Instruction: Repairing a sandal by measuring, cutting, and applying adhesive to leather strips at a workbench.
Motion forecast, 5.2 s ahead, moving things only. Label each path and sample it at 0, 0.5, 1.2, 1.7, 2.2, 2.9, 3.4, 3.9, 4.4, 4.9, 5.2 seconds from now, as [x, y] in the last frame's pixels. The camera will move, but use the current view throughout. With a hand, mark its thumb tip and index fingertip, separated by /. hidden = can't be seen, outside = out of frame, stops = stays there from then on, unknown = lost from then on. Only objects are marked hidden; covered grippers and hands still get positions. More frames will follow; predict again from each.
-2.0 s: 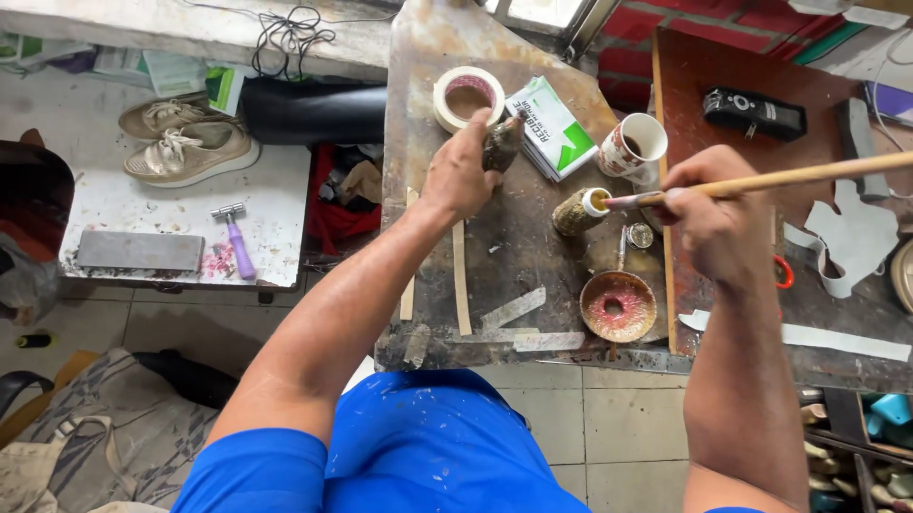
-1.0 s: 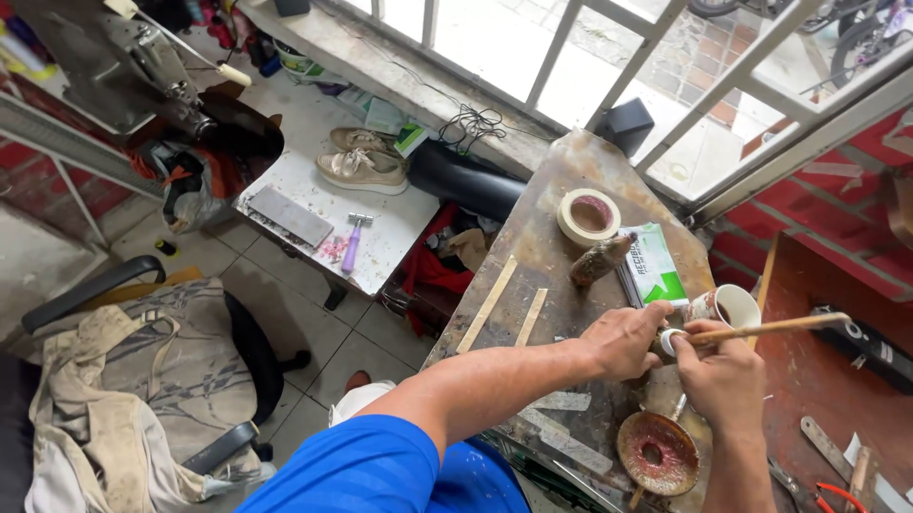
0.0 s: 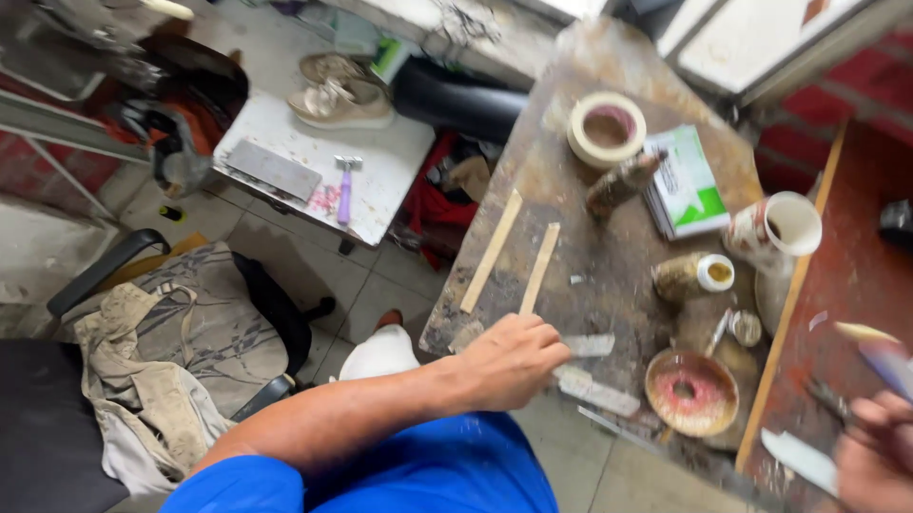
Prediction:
long wooden brush: [790, 312] [724, 325] [725, 252] [726, 258] [715, 242] [674, 372] [678, 389] [678, 393] [710, 325] [704, 259] [711, 270]
left hand: [550, 369]/[552, 359] [523, 356]/[518, 356] [508, 359]/[509, 354] [509, 361]/[506, 356] [505, 361]/[503, 356] [521, 274]/[534, 283] [521, 272]/[547, 266] [519, 269]/[548, 260] [501, 297]/[531, 286] [483, 358]/[502, 351] [480, 361]/[495, 356]

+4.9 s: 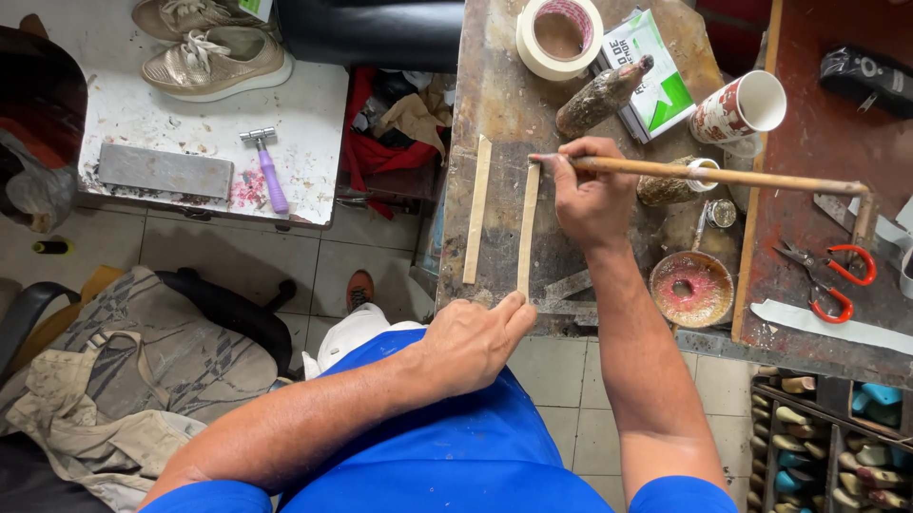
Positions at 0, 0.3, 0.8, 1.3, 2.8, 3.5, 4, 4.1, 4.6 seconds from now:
long wooden brush: [702, 174] [712, 184] [697, 295] [637, 263] [605, 236] stops
small glue jar: [675, 184] [675, 184] [675, 184] [675, 184] [684, 198] [678, 179] [677, 179] [681, 175] [693, 180]
small metal jar lid: [722, 214] [722, 214] [722, 214] [722, 214] [701, 185] [693, 170] [694, 173] [696, 169] [702, 171]
left hand: [506, 333]/[522, 320] [505, 338]/[517, 328] [503, 341]/[510, 333] [449, 340]/[459, 316] [689, 248]/[711, 169] [676, 206]/[698, 143] [681, 209]/[696, 144] [680, 210]/[699, 146] [690, 224]/[700, 189]
right hand: [554, 158]/[565, 156] [553, 169]/[564, 168] [541, 279]/[550, 289] [589, 352]/[604, 316] [704, 196]/[707, 175] [678, 184]/[693, 172] [685, 190]/[700, 179] [679, 186]/[700, 184] [687, 189]/[701, 191]

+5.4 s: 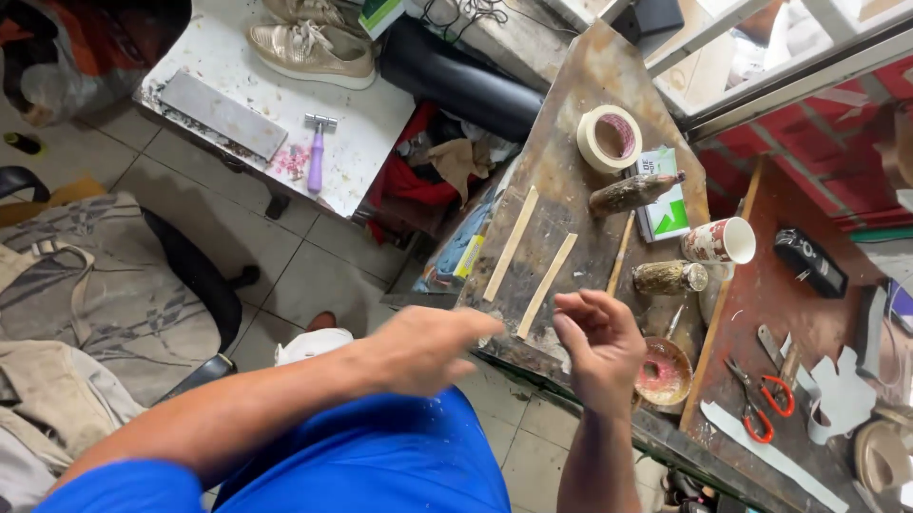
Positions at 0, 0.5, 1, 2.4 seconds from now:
tan leather strip: [511, 244] [513, 247] [504, 237] [609, 487]
left hand: [467, 370]/[500, 330] [327, 343]/[336, 301] [324, 310]/[330, 266] outside
right hand: [563, 317]/[584, 290] [528, 202]/[543, 163] [539, 201]/[547, 169] outside/[611, 478]

